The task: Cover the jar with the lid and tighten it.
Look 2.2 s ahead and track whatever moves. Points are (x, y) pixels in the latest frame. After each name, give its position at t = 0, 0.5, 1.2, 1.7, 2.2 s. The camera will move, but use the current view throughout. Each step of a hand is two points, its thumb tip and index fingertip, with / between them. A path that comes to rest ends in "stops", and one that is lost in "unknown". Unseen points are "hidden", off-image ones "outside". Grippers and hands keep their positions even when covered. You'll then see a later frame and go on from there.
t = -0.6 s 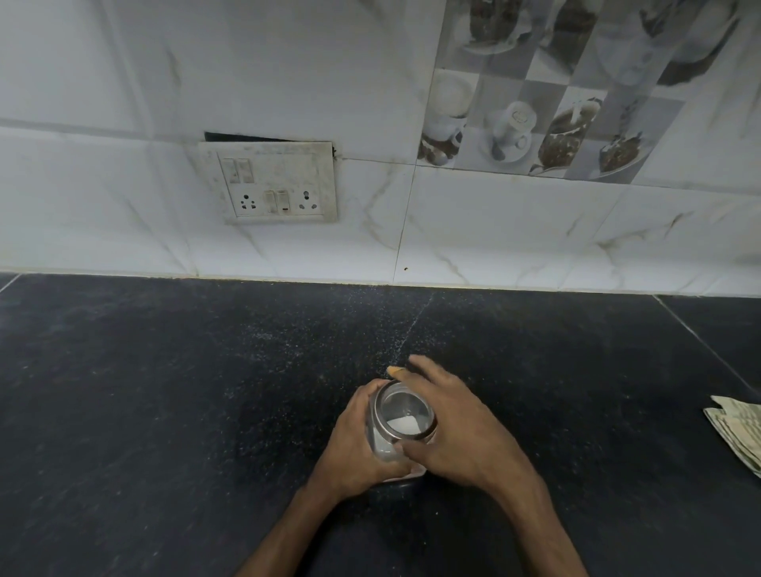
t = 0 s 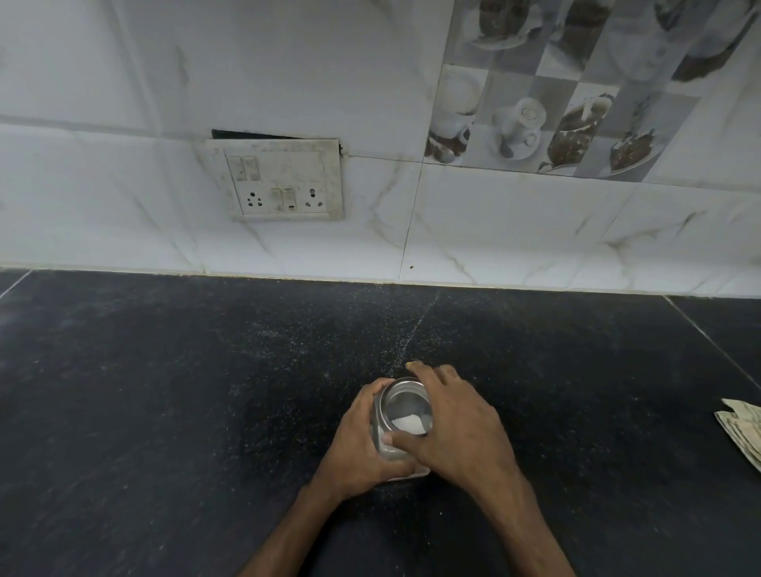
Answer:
metal-rimmed clear lid: (407, 409) (406, 411) (406, 410) (401, 409) (388, 343)
glass jar with white powder: (397, 445) (394, 446) (396, 448) (389, 444) (381, 378)
left hand: (429, 458)/(398, 380) (427, 455)/(398, 378) (428, 461)/(401, 378) (417, 447)/(403, 377) (402, 382)/(395, 328)
right hand: (384, 437)/(406, 355) (389, 448)/(395, 360) (394, 439)/(402, 353) (377, 434)/(378, 381) (369, 357)/(375, 331)

